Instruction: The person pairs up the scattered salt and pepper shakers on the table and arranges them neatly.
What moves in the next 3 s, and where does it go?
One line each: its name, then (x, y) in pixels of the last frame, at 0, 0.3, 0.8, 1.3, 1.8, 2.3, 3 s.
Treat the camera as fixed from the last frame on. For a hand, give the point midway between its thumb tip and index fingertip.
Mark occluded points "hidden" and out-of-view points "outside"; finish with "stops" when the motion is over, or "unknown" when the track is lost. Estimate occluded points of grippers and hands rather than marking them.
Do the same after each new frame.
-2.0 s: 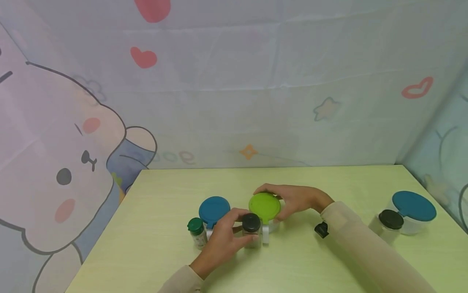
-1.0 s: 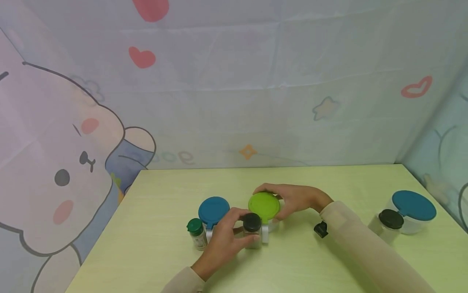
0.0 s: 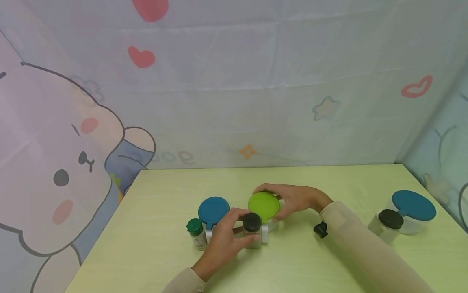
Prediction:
left hand: (253, 220) (253, 220) (253, 220) (253, 220) (254, 216) (252, 207) (246, 194)
right hand: (260, 203) (260, 203) (259, 204) (260, 203) (259, 202) (262, 200) (270, 192)

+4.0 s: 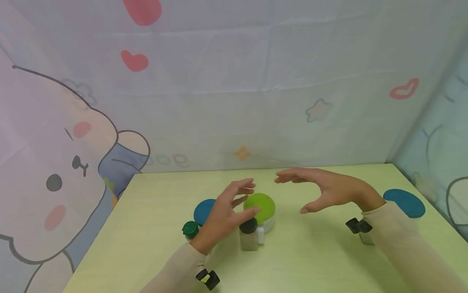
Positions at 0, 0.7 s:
left hand: (254, 190) (272, 191)
right hand: (284, 189) (313, 189)

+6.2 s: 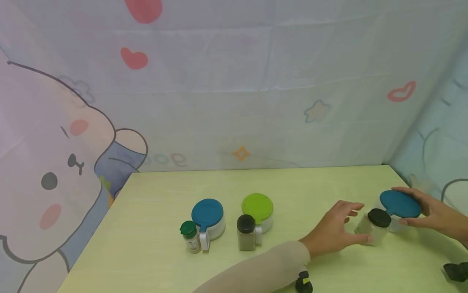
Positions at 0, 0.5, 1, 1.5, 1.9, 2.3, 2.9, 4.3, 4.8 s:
left hand: (359, 216) (365, 216) (370, 216) (372, 215) (372, 217) stops

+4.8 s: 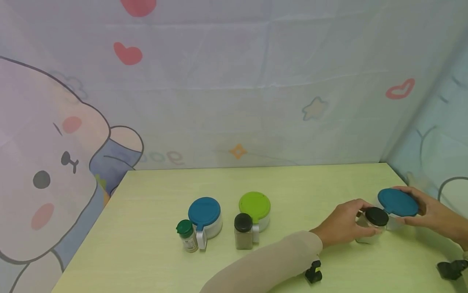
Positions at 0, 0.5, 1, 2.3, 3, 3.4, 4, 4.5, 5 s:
black-lidded glass shaker with pale contents: (371, 225) (372, 224) (371, 225) (359, 217) (344, 218) (336, 217) (328, 219) (324, 221) (318, 224)
blue-lidded seasoning container with handle: (396, 208) (396, 209) (396, 209) (387, 204) (379, 204) (373, 203) (363, 201) (356, 202) (347, 204)
left hand: (366, 217) (366, 217) (366, 217) (357, 210) (342, 208) (335, 208) (327, 209) (323, 211) (316, 213)
right hand: (383, 197) (383, 197) (382, 197) (374, 192) (367, 191) (361, 191) (353, 189) (346, 190) (338, 192)

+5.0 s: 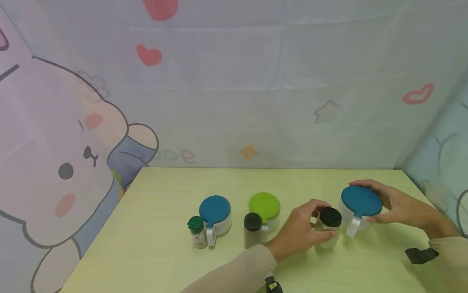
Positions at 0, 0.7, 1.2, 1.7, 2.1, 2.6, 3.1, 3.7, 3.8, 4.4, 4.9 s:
black-lidded glass shaker with pale contents: (328, 227) (319, 230) (316, 233) (310, 234) (308, 236) (308, 236) (308, 235) stops
blue-lidded seasoning container with handle: (359, 208) (346, 210) (338, 212) (331, 214) (327, 215) (323, 215) (321, 214) (319, 214) stops
left hand: (326, 216) (318, 219) (315, 222) (309, 224) stops
right hand: (350, 196) (338, 198) (330, 201) (322, 203) (318, 205) (315, 204) (314, 205) stops

